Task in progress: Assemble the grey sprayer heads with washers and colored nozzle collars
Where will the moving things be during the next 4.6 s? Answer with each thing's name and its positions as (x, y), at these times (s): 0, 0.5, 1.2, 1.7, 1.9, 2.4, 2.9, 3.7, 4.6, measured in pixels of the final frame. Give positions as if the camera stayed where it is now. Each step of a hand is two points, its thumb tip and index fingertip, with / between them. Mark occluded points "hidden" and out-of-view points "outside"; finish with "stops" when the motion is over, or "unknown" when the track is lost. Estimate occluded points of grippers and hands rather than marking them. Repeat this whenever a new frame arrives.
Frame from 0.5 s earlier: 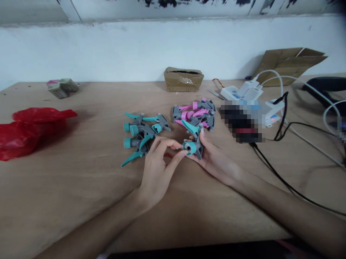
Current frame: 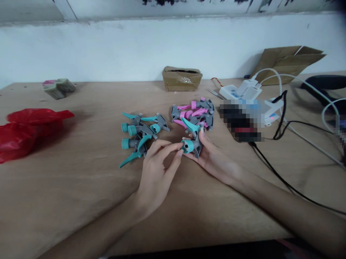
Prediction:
grey sprayer head with teal trigger and collar: (192, 142) (191, 144) (192, 143) (190, 142) (189, 143) (188, 143) (192, 143) (180, 153) (183, 152)
left hand: (180, 153)/(185, 149) (179, 151)/(183, 149) (180, 152)/(181, 148) (178, 152)/(185, 147) (177, 149)/(183, 147) (177, 150)/(180, 150) (189, 157)/(184, 145) (184, 163)/(187, 154) (184, 162)/(189, 153)
right hand: (202, 131)/(192, 135) (199, 132)/(191, 137) (200, 130)/(190, 137) (200, 132)/(190, 136) (198, 134)/(190, 137) (196, 135)/(189, 137) (198, 133)/(188, 139) (192, 162)/(184, 164) (194, 155)/(187, 155)

